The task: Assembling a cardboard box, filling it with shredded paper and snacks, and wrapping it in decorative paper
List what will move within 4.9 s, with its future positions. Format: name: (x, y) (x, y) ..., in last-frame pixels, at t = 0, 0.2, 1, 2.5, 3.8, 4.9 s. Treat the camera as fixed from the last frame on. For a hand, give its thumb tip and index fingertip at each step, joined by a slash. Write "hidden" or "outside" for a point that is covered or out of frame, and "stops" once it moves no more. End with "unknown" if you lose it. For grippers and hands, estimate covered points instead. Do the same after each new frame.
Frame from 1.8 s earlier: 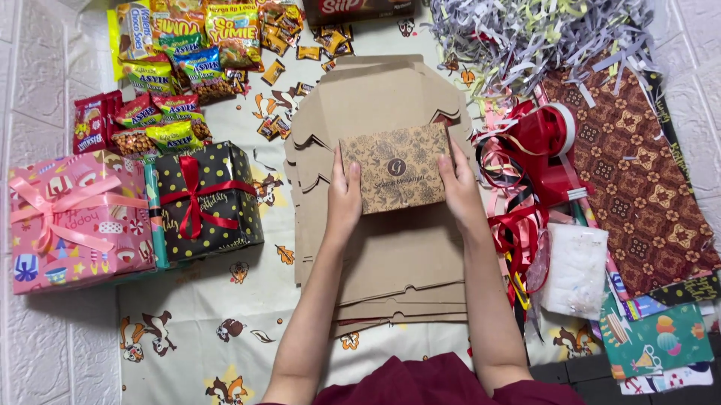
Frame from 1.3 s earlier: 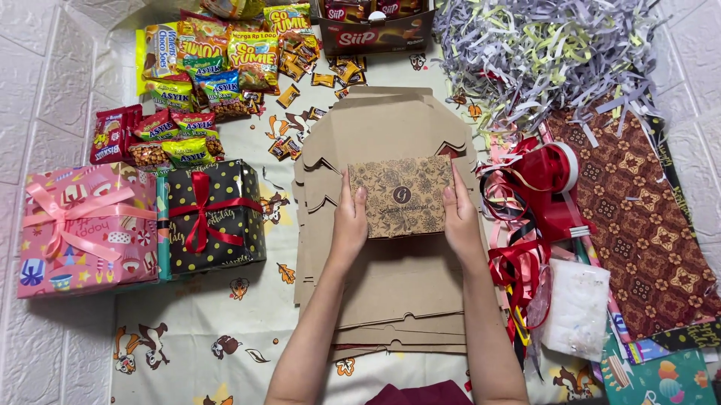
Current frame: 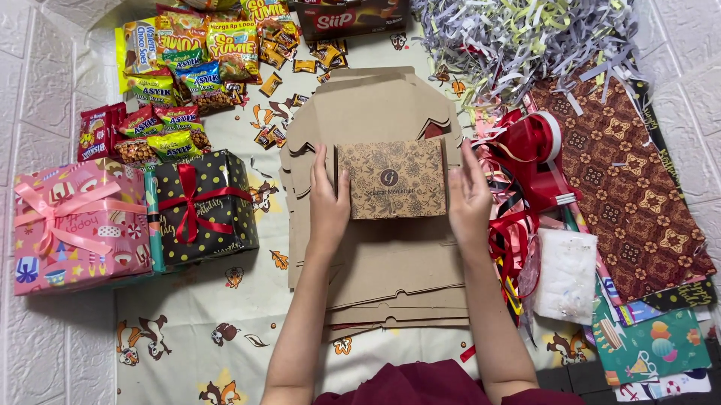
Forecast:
floral-printed brown cardboard box: (391, 179) (391, 179) (391, 179) (379, 181) (381, 180) (374, 180)
left hand: (345, 172)/(323, 145) (358, 162)/(356, 140) (355, 163)/(355, 133) (341, 192)/(321, 168) (371, 227)/(367, 187) (591, 241)/(615, 234)
right hand: (451, 174)/(462, 148) (430, 163)/(426, 137) (433, 165)/(442, 134) (424, 180)/(432, 152) (428, 206)/(421, 180) (616, 236)/(615, 232)

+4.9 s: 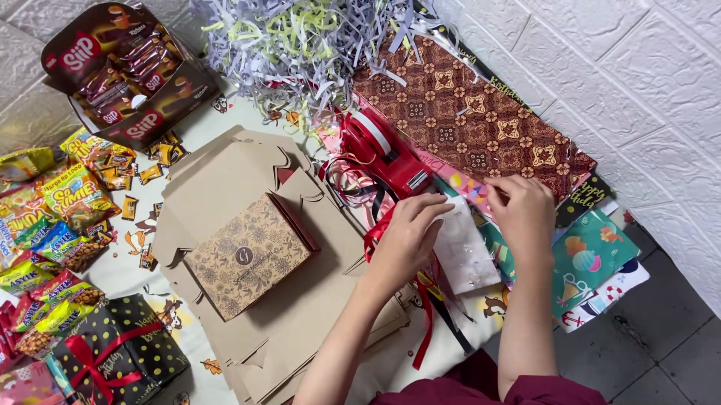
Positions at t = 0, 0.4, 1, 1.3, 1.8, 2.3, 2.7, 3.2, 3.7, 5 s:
floral-printed brown cardboard box: (248, 255) (248, 255) (248, 255) (248, 255) (248, 255) (247, 256) (241, 262) (114, 326) (148, 337) outside
brown batik-patterned wrapping paper: (473, 121) (471, 115) (433, 140) (404, 200) (316, 236) (350, 223) (347, 225) (298, 240) (252, 317) (273, 263)
left hand: (441, 222)/(454, 207) (415, 200)/(420, 183) (417, 214)/(414, 172) (380, 230)/(363, 183) (260, 314)/(225, 264) (218, 292)/(204, 283) (212, 293)/(185, 275) (106, 380)/(100, 376) (137, 369)/(135, 349) outside
right hand: (486, 186)/(485, 182) (582, 166)/(573, 164) (470, 267)/(460, 248) (469, 316)/(451, 286) (403, 257)/(406, 206) (406, 230)/(389, 207) (391, 234)/(371, 209) (343, 249)/(331, 222) (236, 322)/(244, 263) (325, 286)/(327, 262)

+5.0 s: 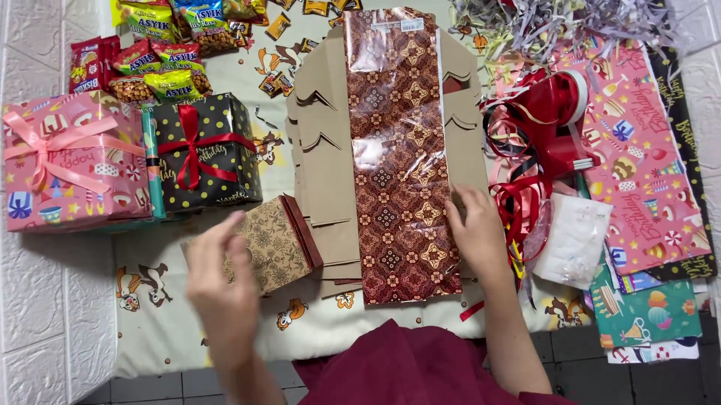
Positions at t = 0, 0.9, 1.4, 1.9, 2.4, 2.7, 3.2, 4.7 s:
floral-printed brown cardboard box: (268, 247) (268, 247) (268, 247) (268, 247) (268, 247) (268, 247) (268, 247) (265, 233)
brown batik-patterned wrapping paper: (401, 158) (401, 141) (427, 136) (399, 148) (417, 134) (409, 134) (399, 135) (397, 138)
left hand: (236, 239)/(238, 217) (397, 223)/(376, 188) (399, 202)/(398, 178) (306, 212)/(296, 174) (403, 231)/(409, 210) (378, 208)/(383, 180) (380, 205)/(375, 176) (173, 303)/(179, 271)
right hand: (448, 203)/(455, 185) (435, 208)/(444, 180) (447, 223)/(457, 167) (403, 221)/(392, 191) (403, 220)/(394, 190) (391, 218)/(383, 189) (450, 217)/(461, 189) (359, 282)/(364, 219)

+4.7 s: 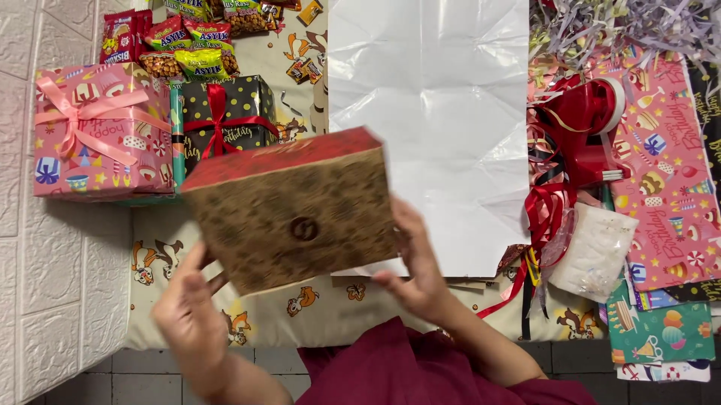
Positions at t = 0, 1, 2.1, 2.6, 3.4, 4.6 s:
floral-printed brown cardboard box: (293, 214) (426, 87) stops
brown batik-patterned wrapping paper: (430, 129) (416, 128) (422, 92) (420, 114) (421, 108) (409, 104)
left hand: (194, 276)/(199, 246) (375, 198)/(367, 173) (345, 146)/(343, 143) (330, 161)/(326, 117) (330, 155)/(329, 158) (420, 155)/(418, 130)
right hand: (379, 271)/(389, 210) (493, 164)/(500, 141) (545, 138)/(554, 129) (524, 113)/(532, 109) (520, 98)/(553, 74) outside

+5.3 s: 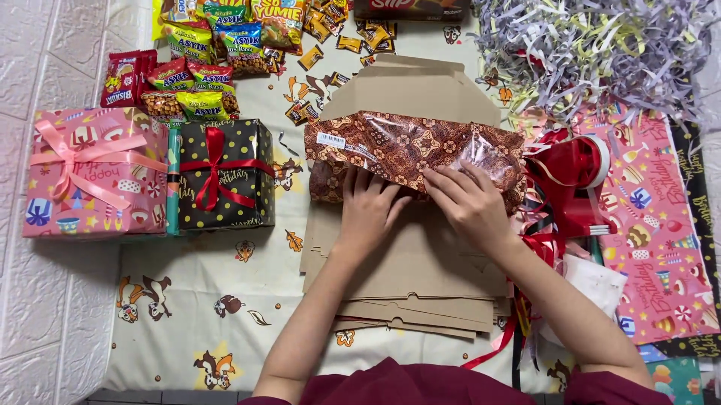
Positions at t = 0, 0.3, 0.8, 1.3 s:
left hand: (411, 199)/(401, 184) (375, 186)/(353, 179) (318, 135)/(288, 101) (298, 143)/(301, 110)
right hand: (430, 191)/(425, 187) (432, 211)/(418, 187) stops

